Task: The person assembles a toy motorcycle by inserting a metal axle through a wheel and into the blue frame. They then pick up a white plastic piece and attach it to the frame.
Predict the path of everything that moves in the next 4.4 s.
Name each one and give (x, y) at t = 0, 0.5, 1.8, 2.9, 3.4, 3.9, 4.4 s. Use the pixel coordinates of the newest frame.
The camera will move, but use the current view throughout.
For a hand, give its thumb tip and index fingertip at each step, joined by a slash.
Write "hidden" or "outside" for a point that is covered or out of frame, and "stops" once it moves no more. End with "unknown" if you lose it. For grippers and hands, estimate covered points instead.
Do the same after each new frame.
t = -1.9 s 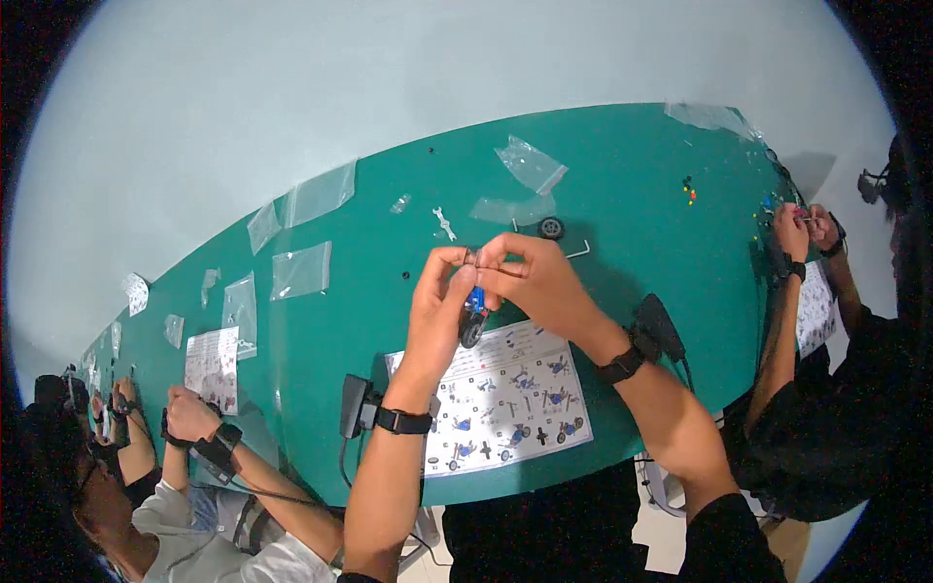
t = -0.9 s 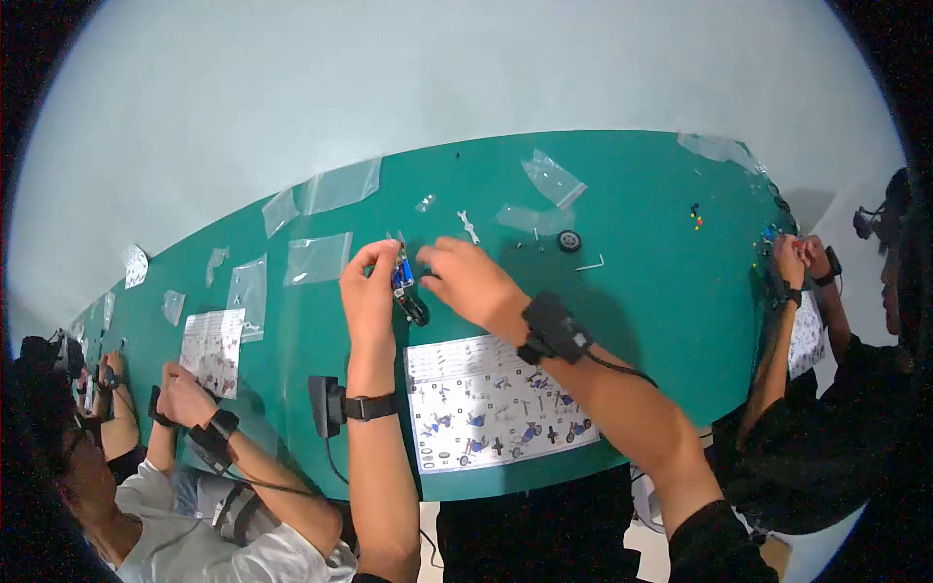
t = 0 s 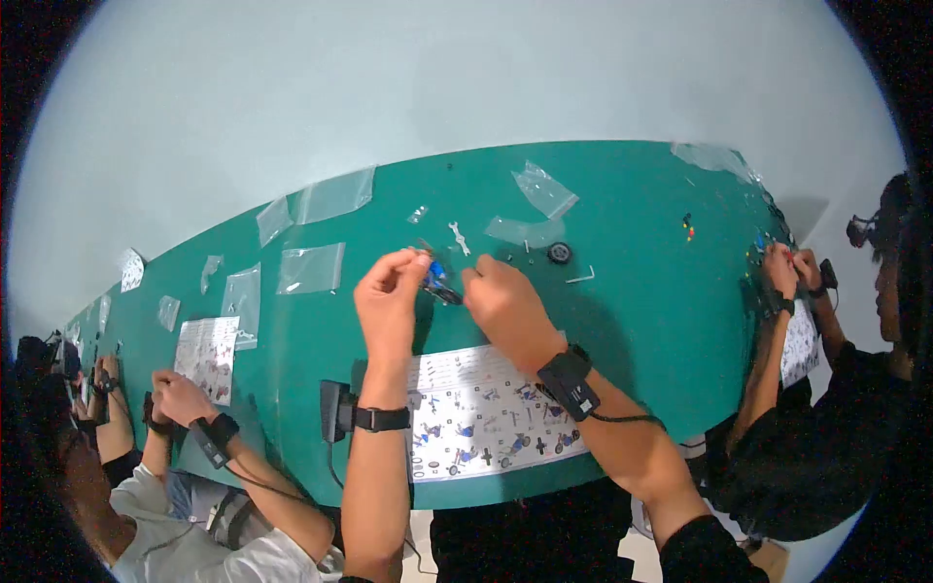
blue toy motorcycle frame: (436, 277) (467, 286) (480, 298) (493, 298) (503, 304) (489, 305) (482, 300)
small black spacer: (460, 264) (491, 251) (470, 271) (481, 275) (490, 282) hidden hidden
left hand: (423, 262)/(419, 255) (471, 281)/(466, 270) (469, 282)/(465, 269) (478, 288)/(474, 277) (491, 292)/(485, 284) (484, 283)/(480, 277) (476, 279)/(469, 274)
right hand: (478, 291)/(478, 287) (497, 251)/(499, 244) (483, 269)/(481, 257) (492, 274)/(484, 269) (499, 278)/(496, 280) (515, 259)/(510, 256) (583, 284)/(586, 270)

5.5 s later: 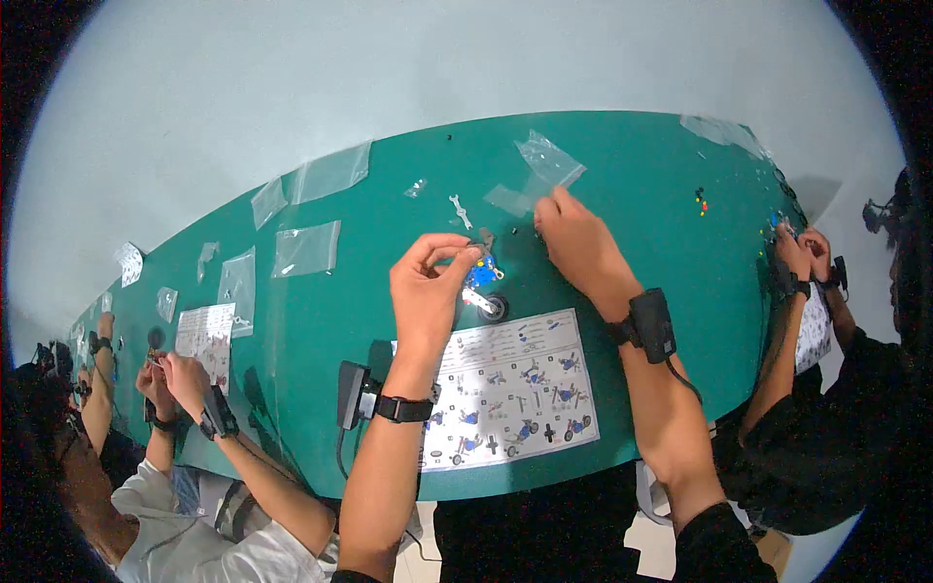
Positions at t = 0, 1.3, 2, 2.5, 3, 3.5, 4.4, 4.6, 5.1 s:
right hand: (546, 221)/(547, 214) (499, 249)/(497, 238) (488, 261)/(489, 250) (488, 262)/(501, 261) (490, 263)/(497, 258) (492, 257)/(487, 253) (491, 257)/(488, 255) (493, 258)/(491, 255) (494, 255)/(495, 249)

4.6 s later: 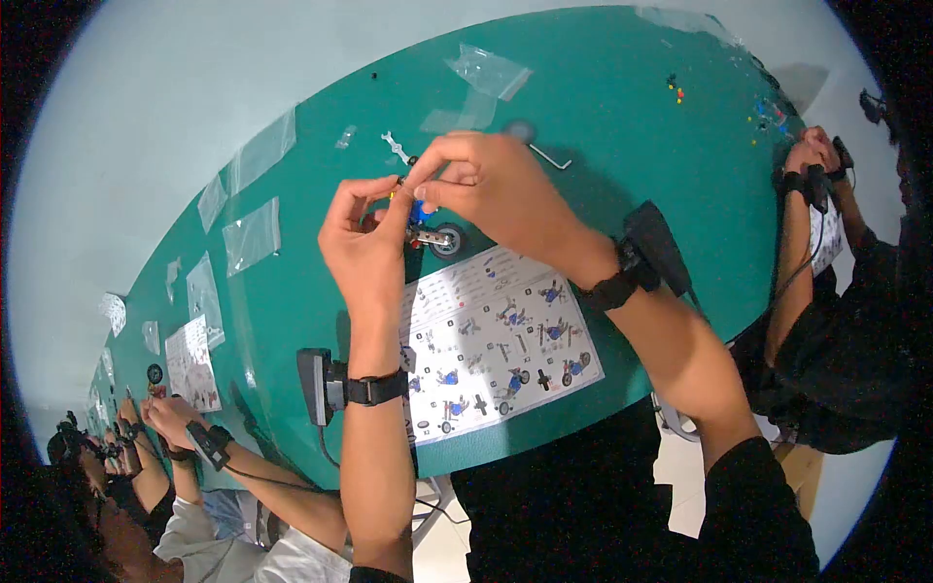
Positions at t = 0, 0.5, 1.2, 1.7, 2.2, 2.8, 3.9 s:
small black spacer: hidden hidden (415, 181) (408, 181) (380, 178) (389, 181) hidden
left hand: (405, 185)/(395, 184) (409, 189)/(402, 187) (417, 191)/(406, 176) (415, 190)/(401, 176) (375, 187)/(371, 170) (385, 186)/(380, 175) (397, 194)/(385, 185)
right hand: (423, 190)/(423, 188) (424, 187)/(425, 180) (430, 181)/(429, 174) (430, 178)/(430, 177) (432, 164)/(421, 154) (420, 186)/(417, 181) (562, 107)/(564, 105)

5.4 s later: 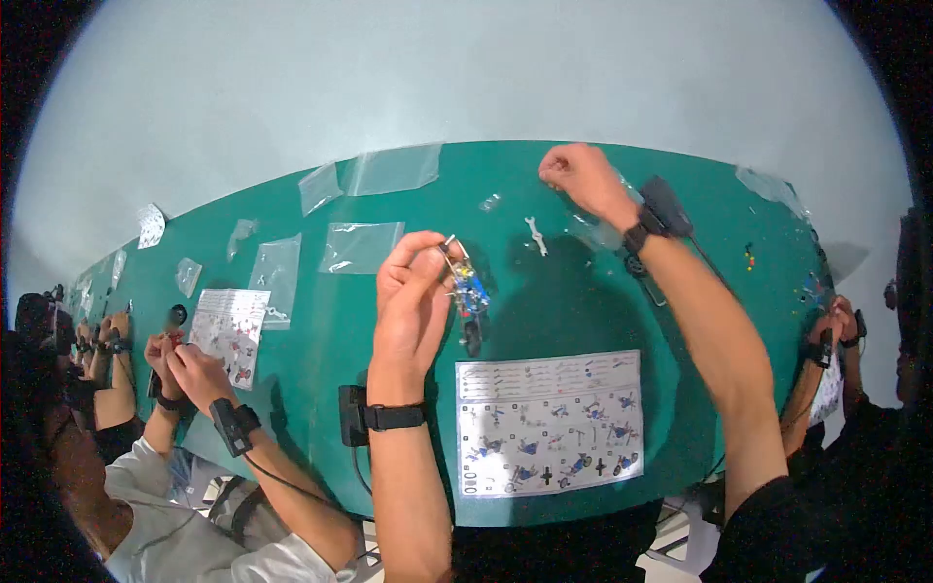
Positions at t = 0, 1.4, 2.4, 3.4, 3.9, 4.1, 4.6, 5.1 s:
blue toy motorcycle frame: (468, 294) (603, 329) (593, 325) (600, 324) (603, 325) (603, 325) (600, 326) (595, 324)
black toy wheel: hidden (634, 273) (616, 279) (605, 286) stops
left hand: (430, 251)/(438, 237) (597, 324)/(601, 308) (591, 316)/(591, 297) (593, 313)/(598, 303) (593, 315)/(601, 310) (592, 314)/(598, 310) (592, 313)/(591, 310) (592, 311)/(587, 281)
right hand: (543, 176)/(544, 172) (636, 282)/(641, 268) (618, 289)/(610, 276) stops

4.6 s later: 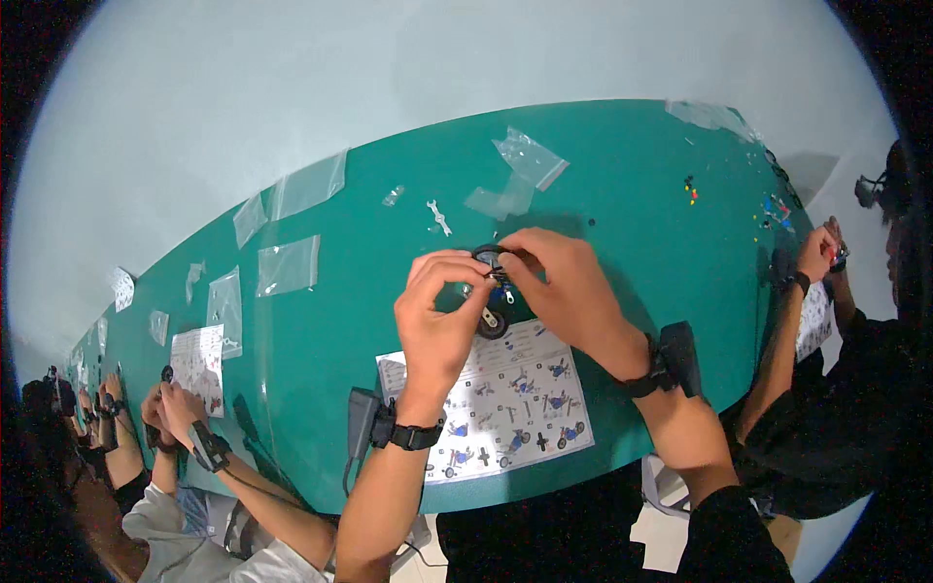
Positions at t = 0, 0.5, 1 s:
left hand: (488, 285)/(480, 284) (490, 283)/(477, 254) (485, 281)/(471, 260)

